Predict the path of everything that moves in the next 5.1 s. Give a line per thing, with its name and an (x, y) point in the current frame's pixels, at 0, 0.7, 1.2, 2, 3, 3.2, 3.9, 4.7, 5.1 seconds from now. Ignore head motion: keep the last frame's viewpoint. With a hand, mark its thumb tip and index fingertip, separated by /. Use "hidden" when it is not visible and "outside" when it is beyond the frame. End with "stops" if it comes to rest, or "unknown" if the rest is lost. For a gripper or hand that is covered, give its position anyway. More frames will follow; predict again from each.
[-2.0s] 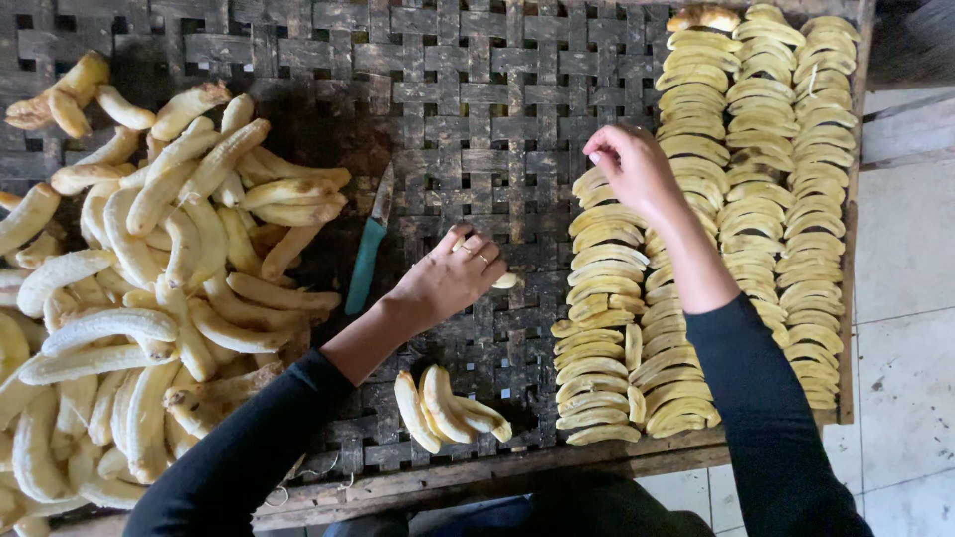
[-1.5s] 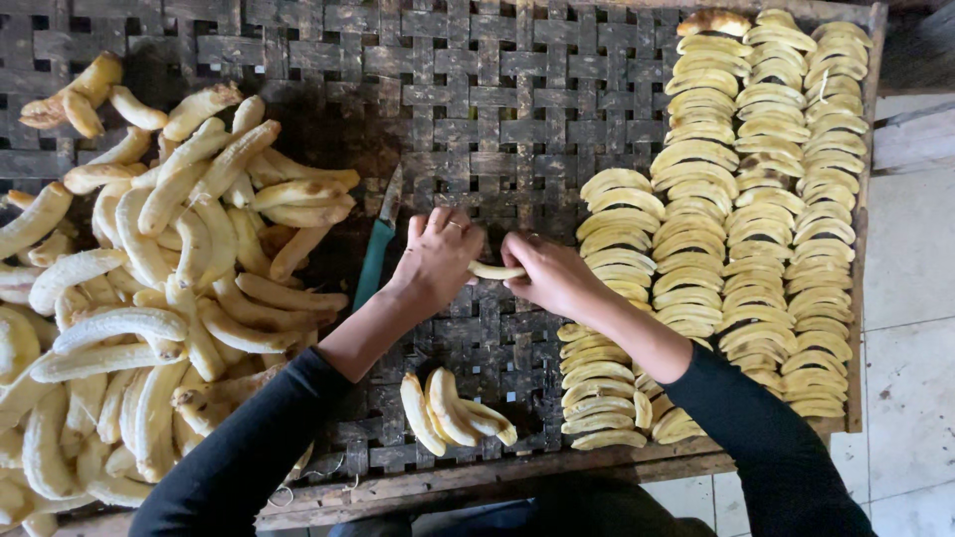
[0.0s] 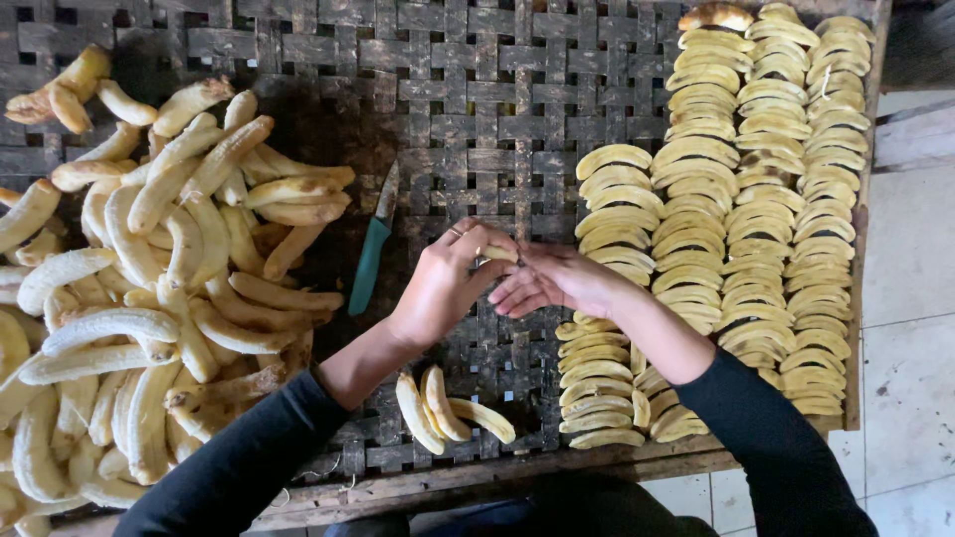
banana slice: (497, 252) (610, 138) (623, 129) stops
banana slice: (482, 416) (503, 327) (519, 256) (620, 117) stops
cracked banana slice: hidden hidden hidden hidden (503, 161) (515, 148) (502, 145) (493, 131) (493, 131)
banana slice: hidden hidden hidden hidden (477, 364) (486, 370) (503, 342) (484, 207) (613, 84)
banana slice: (422, 412) (422, 412) (422, 412) (422, 412) (422, 412) (422, 412) (422, 412) (422, 412) (433, 443)
banana slice: (413, 416) (413, 416) (413, 416) (413, 416) (413, 416) (413, 416) (413, 416) (413, 416) (425, 451)
left hand: (502, 269)/(507, 249) (498, 436)/(511, 417) (504, 258)/(501, 235) (431, 423)/(440, 412) (501, 319)/(502, 282) (467, 380)/(489, 344) (493, 347)/(494, 337) (487, 291)/(484, 237) (403, 441)/(425, 423)
right hand: (523, 248)/(501, 266) (608, 126)/(601, 121) (547, 210)/(521, 203) (652, 110)/(655, 98) (529, 190)/(533, 164) (534, 191)/(530, 153) (511, 165)/(518, 160) (503, 230)/(482, 211) (625, 79)/(619, 77)

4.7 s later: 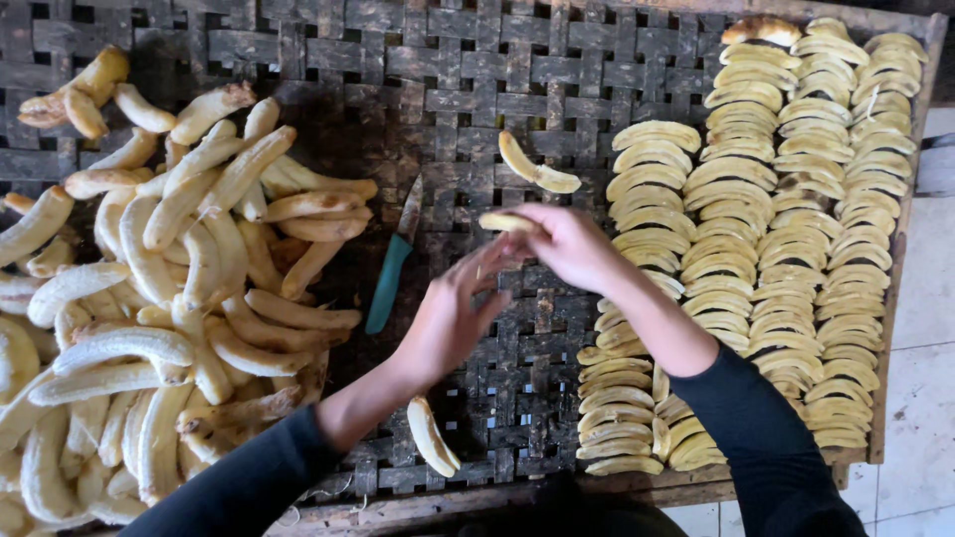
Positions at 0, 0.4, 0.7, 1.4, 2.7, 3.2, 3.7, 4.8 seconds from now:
cracked banana slice: (527, 167) (527, 167) (527, 167) (527, 167) (527, 167) (527, 167) (532, 156) (668, 67)
banana slice: (509, 222) (653, 98) (664, 101) stops
banana slice: (436, 436) (447, 459) (488, 355) (568, 151) (664, 90) stops
banana slice: (425, 440) (438, 466) (476, 361) (547, 137) (555, 133) (663, 55) (662, 77) (662, 77)
left hand: (507, 308)/(505, 251) (413, 452)/(435, 434) (475, 378)/(469, 349) (543, 160)/(542, 136) (523, 118)/(512, 96) (509, 201)/(512, 132) (497, 185)/(507, 128) (482, 197)/(475, 107)
right hand: (523, 241)/(502, 220) (656, 87)/(650, 84) (661, 96)/(655, 81) (552, 173)/(554, 155) (555, 129)/(587, 113) (676, 43)/(671, 41) (538, 169)/(545, 156) (718, 45)/(717, 31)

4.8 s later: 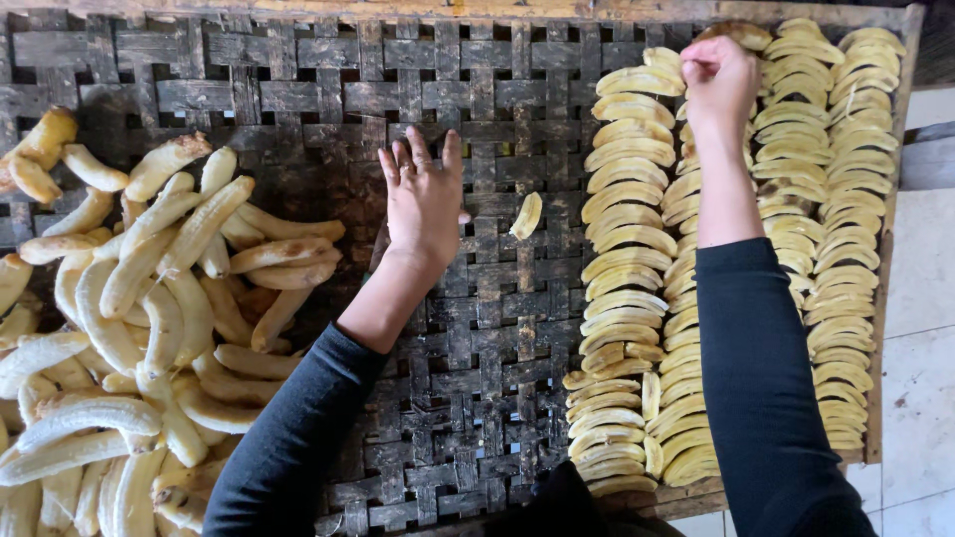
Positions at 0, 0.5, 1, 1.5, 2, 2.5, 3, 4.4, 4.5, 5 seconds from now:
teal-handled knife: (360, 280) (360, 280) (360, 280) (360, 280) (352, 324) (489, 238) (447, 280) hidden hidden (571, 175)
short banana slice piece: (525, 216) (533, 222) (606, 58) (621, 53) stops
peeled browned banana: (206, 222) (206, 222) (206, 222) (204, 190) (201, 149) (363, 167) (400, 175) (476, 201) (476, 202) (426, 204)
left hand: (461, 217)/(446, 128) (459, 212)/(448, 131) (462, 213)/(450, 132) (268, 179)/(230, 129) (251, 150)/(220, 125) (279, 92)/(329, 79) (326, 107)/(361, 94) (439, 144)/(463, 138) (438, 141)/(469, 129) (390, 140)/(392, 117)
right hand: (692, 47)/(690, 34) (524, 243)/(527, 214) (621, 52)/(631, 38) (507, 108)/(503, 101) (366, 297)/(373, 236) (506, 230)/(508, 200) (489, 257)/(468, 211) (485, 189)/(480, 144) (488, 180)/(481, 140) (509, 148)/(506, 112)

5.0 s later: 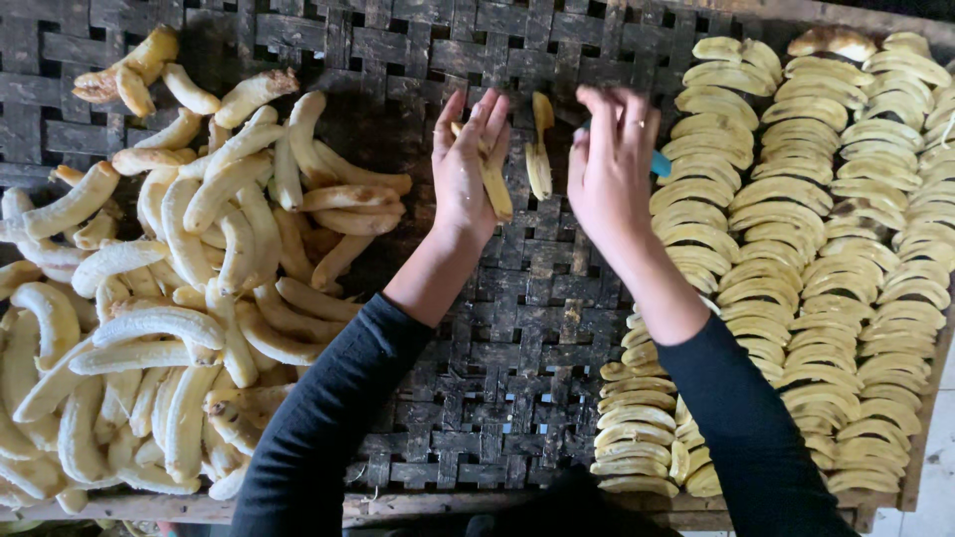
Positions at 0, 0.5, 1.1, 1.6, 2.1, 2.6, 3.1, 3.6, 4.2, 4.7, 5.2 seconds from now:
teal-handled knife: (654, 161) (624, 141) stops
peeled browned banana: (491, 176) (605, 82) (754, 29) stops
split banana piece: (539, 146) (539, 146) (539, 146) (542, 131) (550, 137) (558, 189) (544, 194) (550, 204) (553, 207) (579, 227) (646, 382)
left hand: (464, 108)/(465, 87) (564, 90)/(495, 50) (539, 128)/(505, 83) (553, 156)/(498, 115) (539, 178)/(528, 133) (537, 175)/(527, 125) (545, 173)/(518, 127) (541, 180)/(538, 162) (547, 188)/(542, 166) (559, 206)/(559, 180) (585, 283)/(597, 255)
right hand: (583, 130)/(589, 93) (651, 76)/(632, 62) (801, 12)/outside (551, 86)/(572, 81) (544, 115)/(554, 94) (540, 84)/(541, 101) (524, 120)/(542, 95) (548, 159)/(561, 134) (566, 166)/(571, 137) (581, 222)/(586, 193) (605, 292)/(602, 269)

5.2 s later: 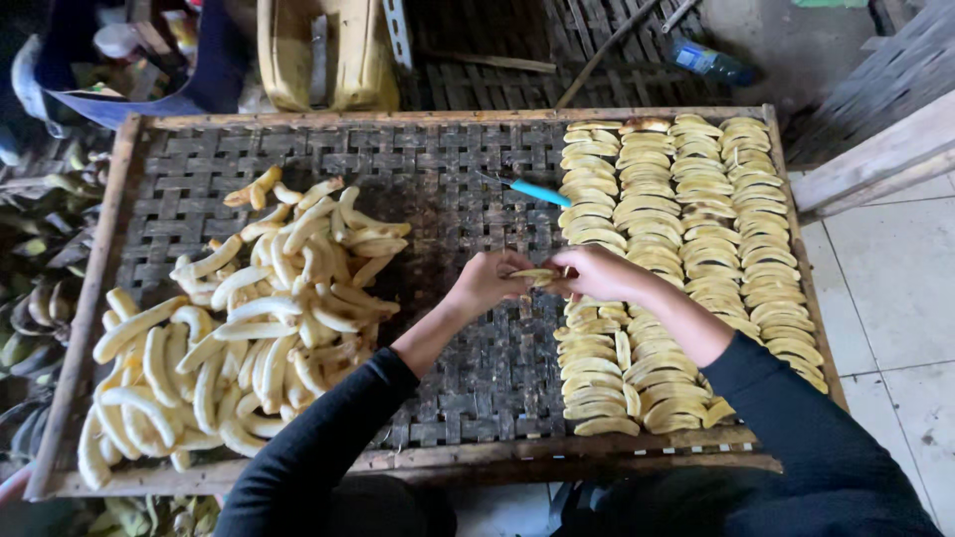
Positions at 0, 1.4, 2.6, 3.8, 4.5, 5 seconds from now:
teal-handled knife: (525, 188) (525, 188) (525, 188) (525, 188) (487, 191) (252, 321)
split banana piece: (536, 276) (519, 396) (543, 421) hidden hidden hidden
left hand: (532, 285)/(536, 268) (526, 382)/(515, 374) (538, 407)/(540, 394) (314, 355)/(286, 335) (300, 292)/(258, 263) (151, 291)/(126, 282)
right hand: (549, 293)/(546, 282) (557, 391)/(560, 377) (554, 407)/(553, 396) (371, 192)/(374, 193) (495, 180)/(518, 175) (300, 297)/(289, 288)

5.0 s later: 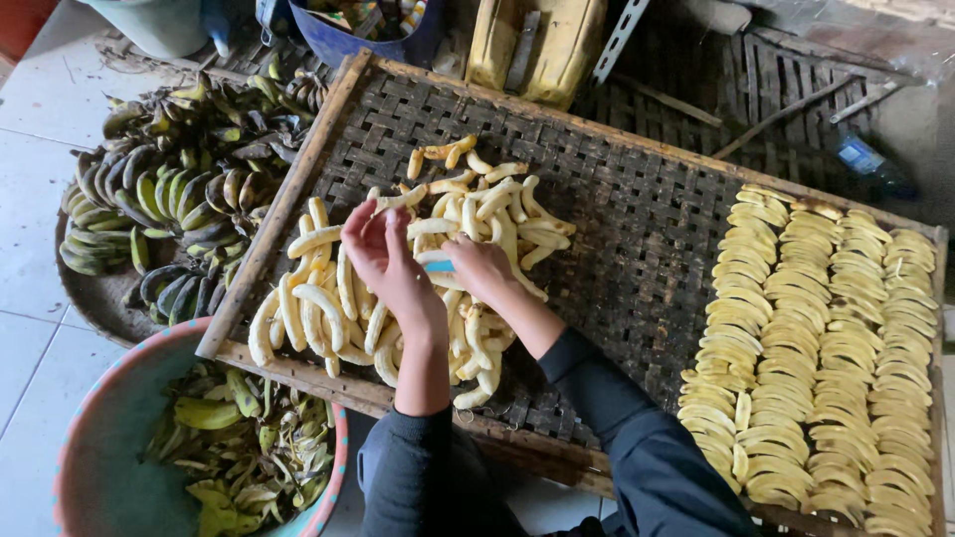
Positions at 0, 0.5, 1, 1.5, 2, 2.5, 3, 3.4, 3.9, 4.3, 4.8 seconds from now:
teal-handled knife: (433, 267) (555, 265) (609, 378) (584, 388) (584, 393) hidden hidden hidden (643, 308) (466, 304) (527, 336)
peeled pale banana: hidden hidden (587, 334) (578, 348) (581, 362) (582, 375) (590, 384) (593, 389) (602, 407) stops
left hand: (391, 215)/(371, 201) (532, 260)/(520, 237) (526, 278)/(546, 273) (512, 284)/(530, 276) (516, 288)/(534, 283) (524, 302)/(543, 298) (554, 317)/(571, 319) (566, 333)/(589, 326) (595, 314)/(591, 295) (407, 261)/(405, 253) (484, 256)/(504, 258)
right hand: (452, 258)/(445, 246) (548, 295)/(556, 306) (594, 393)/(592, 379) (590, 400)/(588, 362) (592, 403)/(587, 369) (585, 395)/(582, 359) (592, 379)/(588, 348) (589, 376)/(589, 344) (641, 324)/(655, 276) (440, 306)/(469, 293) (528, 328)/(515, 304)

